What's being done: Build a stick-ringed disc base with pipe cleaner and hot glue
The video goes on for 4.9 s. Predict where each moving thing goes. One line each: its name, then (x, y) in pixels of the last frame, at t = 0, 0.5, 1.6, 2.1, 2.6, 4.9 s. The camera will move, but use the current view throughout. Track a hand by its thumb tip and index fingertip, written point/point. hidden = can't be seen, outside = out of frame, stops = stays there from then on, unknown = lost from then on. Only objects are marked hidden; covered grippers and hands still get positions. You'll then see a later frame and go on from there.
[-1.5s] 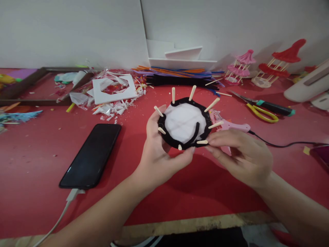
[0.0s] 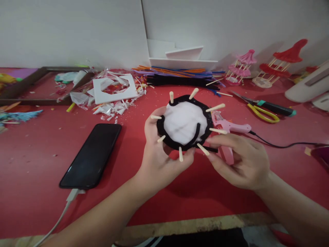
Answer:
white disc with wooden sticks and black pipe cleaner rim: (185, 123) (189, 126) (181, 122) (176, 118) (170, 116) (172, 118)
left hand: (201, 150)/(171, 112) (200, 155)/(175, 113) (196, 145)/(167, 112) (189, 138)/(160, 111) (183, 134)/(156, 112) (184, 135)/(158, 113)
right hand: (209, 152)/(206, 145) (206, 152)/(198, 143) (206, 151)/(207, 154) (226, 135)/(219, 119) (235, 133)/(234, 128) unknown

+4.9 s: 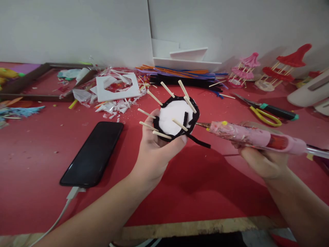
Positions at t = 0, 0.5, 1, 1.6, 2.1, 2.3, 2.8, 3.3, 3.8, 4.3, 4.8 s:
white disc with wooden sticks and black pipe cleaner rim: (176, 117) (175, 118) (182, 122) (190, 126) (193, 128) (194, 130) (201, 135) (205, 126) (205, 126) (204, 126) (207, 121)
left hand: (188, 136)/(161, 112) (187, 135)/(160, 113) (195, 140)/(168, 116) (202, 148)/(177, 118) (205, 152)/(181, 119) (205, 155)/(181, 120) (206, 159)/(184, 116) (193, 147)/(193, 138) (194, 144)/(196, 137) (188, 142)/(193, 142) (166, 120)/(167, 138)

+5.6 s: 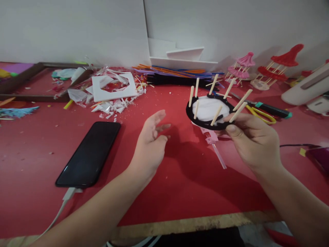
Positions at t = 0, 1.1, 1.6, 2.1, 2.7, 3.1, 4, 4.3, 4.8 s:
white disc with wooden sticks and black pipe cleaner rim: (210, 111) (199, 118) (198, 119) (197, 120) (209, 110) (209, 110) (208, 110) (198, 122) (198, 123)
left hand: (170, 134)/(166, 115) (208, 149)/(198, 133) (204, 148)/(200, 137) (213, 168)/(178, 105) (187, 133)/(183, 135) (196, 142)/(181, 146) (135, 104)/(138, 123) (191, 152)/(172, 101) (189, 148)/(175, 103)
right hand: (225, 127)/(223, 121) (210, 145)/(208, 139) (208, 147)/(205, 140) (212, 142)/(211, 136) (222, 129)/(223, 123) (222, 130)/(223, 123) (220, 128)/(220, 122) (215, 141)/(217, 136) (216, 140)/(217, 134)

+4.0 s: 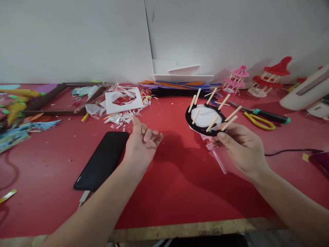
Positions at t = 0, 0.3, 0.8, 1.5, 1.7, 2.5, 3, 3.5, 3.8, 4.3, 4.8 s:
white disc with wooden sticks and black pipe cleaner rim: (206, 119) (197, 129) (198, 130) (197, 131) (195, 136) (192, 158) (206, 172) (217, 187) (217, 186) (223, 187) (204, 165)
left hand: (143, 115)/(145, 131) (193, 156)/(174, 112) (190, 152)/(176, 113) (179, 135)/(181, 126) (166, 130)/(175, 121) (177, 131)/(192, 136) (188, 161)/(198, 147) (203, 175)/(204, 150) (201, 182)/(206, 153) (194, 180)/(207, 157) (198, 161)/(197, 142)
right hand: (218, 134)/(218, 129) (214, 146)/(214, 141) (214, 145)/(215, 140) (214, 140)/(212, 138) (213, 149)/(211, 147) (212, 154)/(204, 150) (208, 144)/(205, 137) (207, 140)/(206, 136) (215, 147)/(212, 147) (219, 169)/(218, 167) (216, 150)/(215, 149)

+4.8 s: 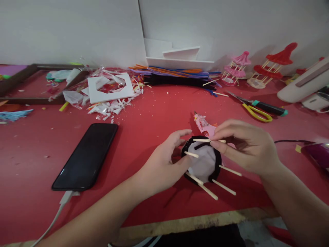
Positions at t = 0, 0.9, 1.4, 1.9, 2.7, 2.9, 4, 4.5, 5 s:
white disc with wooden sticks and black pipe cleaner rim: (201, 160) (193, 151) (193, 152) (184, 144) (185, 146) (185, 146) (183, 144) (180, 141) (192, 159)
pink hot glue gun: (207, 128) (207, 128) (212, 126) (253, 146) (219, 147) (221, 147) (221, 143) (232, 122) (220, 126)
left hand: (195, 156)/(193, 135) (184, 134)/(184, 128) (187, 141)/(184, 130) (183, 138)/(179, 126) (178, 143)/(179, 126) (178, 143)/(179, 126) (178, 142)/(177, 127) (174, 133)/(171, 122) (187, 145)/(190, 136)
right hand: (214, 144)/(213, 143) (226, 128)/(215, 126) (221, 136)/(214, 124) (236, 141)/(232, 138) (222, 145)/(225, 147) (224, 145)/(226, 148) (225, 144)/(232, 149) (233, 129)/(230, 125) (212, 145)/(206, 136)

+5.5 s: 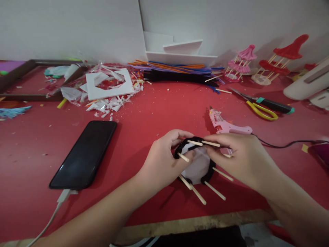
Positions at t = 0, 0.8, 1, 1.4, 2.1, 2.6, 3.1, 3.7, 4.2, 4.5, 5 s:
white disc with wooden sticks and black pipe cleaner rim: (195, 161) (193, 162) (192, 161) (193, 161) (196, 161) (197, 166) (196, 161) (199, 168) stops
left hand: (196, 152)/(194, 139) (190, 147)/(191, 141) (191, 147)/(191, 140) (194, 148)/(193, 142) (194, 146)/(193, 139) (195, 147)/(194, 142) (190, 145)/(189, 138) (197, 150)/(197, 143) (198, 152)/(198, 145) stops
right hand: (209, 145)/(201, 145) (207, 143)/(199, 143) (205, 143)/(198, 140) (207, 144)/(200, 142) (210, 145)/(203, 141) (207, 146)/(200, 142) (209, 142)/(202, 140) (206, 147)/(203, 145) (204, 147)/(203, 147) (205, 148)/(204, 149) (203, 149)/(203, 147)

